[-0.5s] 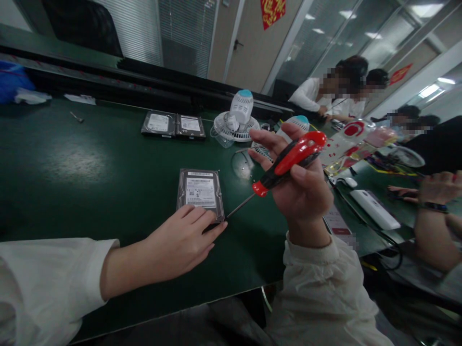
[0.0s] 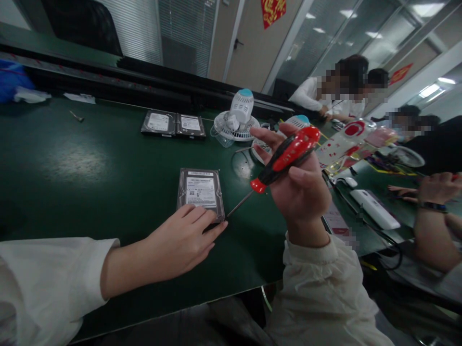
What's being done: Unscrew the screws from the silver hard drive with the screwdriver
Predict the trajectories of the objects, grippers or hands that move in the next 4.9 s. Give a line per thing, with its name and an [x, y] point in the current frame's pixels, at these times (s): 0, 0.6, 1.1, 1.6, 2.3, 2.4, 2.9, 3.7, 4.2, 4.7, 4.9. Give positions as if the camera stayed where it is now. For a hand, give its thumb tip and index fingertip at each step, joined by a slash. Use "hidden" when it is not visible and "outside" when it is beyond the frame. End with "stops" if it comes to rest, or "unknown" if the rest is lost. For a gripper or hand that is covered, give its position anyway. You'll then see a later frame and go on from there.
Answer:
right hand: [287, 168]/[283, 130] [280, 165]/[272, 133] [274, 162]/[274, 138] [270, 165]/[280, 142] [283, 171]/[278, 133] [281, 169]/[274, 132] [285, 171]/[278, 131] [266, 165]/[283, 139] [262, 166]/[276, 144] [259, 167]/[272, 143] [277, 169]/[276, 138]

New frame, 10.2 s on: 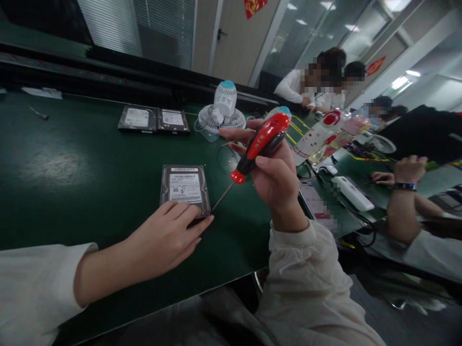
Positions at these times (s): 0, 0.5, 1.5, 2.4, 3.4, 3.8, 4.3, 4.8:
right hand: [253, 158]/[250, 127] [253, 152]/[249, 128] [258, 151]/[252, 128] [251, 149]/[255, 143] [254, 151]/[256, 143] [244, 156]/[249, 147] [242, 156]/[242, 149] [257, 153]/[259, 135]

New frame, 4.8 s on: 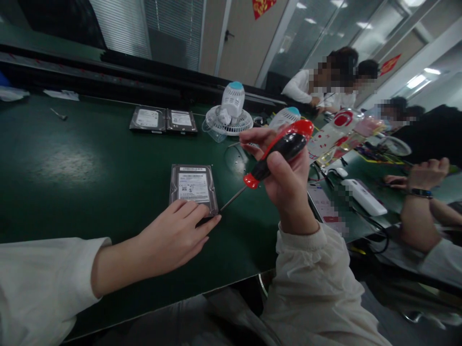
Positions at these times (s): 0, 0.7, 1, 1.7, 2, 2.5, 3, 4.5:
red and black screwdriver: [269, 161] [270, 163] [272, 164] [268, 162] [276, 169] [267, 159] stops
right hand: [268, 154]/[270, 136] [285, 147]/[264, 138] [316, 136]/[267, 135] [285, 144]/[270, 136] [306, 149]/[275, 121] [293, 147]/[270, 125] [282, 151]/[268, 121] [275, 146]/[267, 135]

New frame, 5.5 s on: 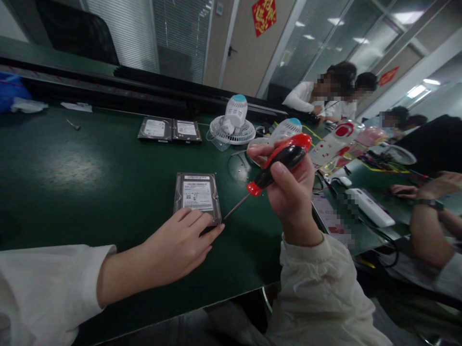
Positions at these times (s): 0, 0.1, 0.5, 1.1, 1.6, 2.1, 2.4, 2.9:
right hand: [271, 163]/[275, 144] [275, 165]/[281, 148] [269, 162]/[275, 141] [274, 162]/[279, 147] [281, 161]/[285, 146] [283, 162]/[289, 140] [279, 158]/[288, 142] [278, 160]/[285, 144]

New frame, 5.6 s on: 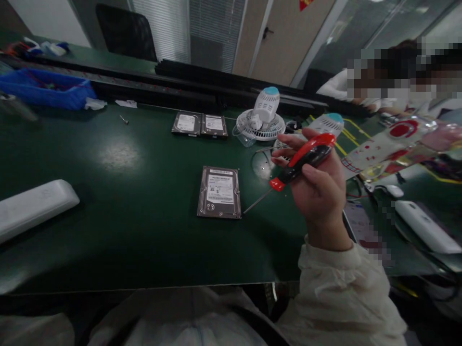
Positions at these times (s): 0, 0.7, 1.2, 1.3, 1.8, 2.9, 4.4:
red and black screwdriver: [292, 168] [297, 169] [284, 160] [281, 159] [272, 160] [280, 163] [289, 220]
right hand: [301, 167]/[309, 131] [287, 162]/[306, 142] [276, 160]/[295, 129] [289, 156]/[290, 119] [287, 152]/[273, 119] [269, 158]/[285, 138] [319, 216]/[314, 201]

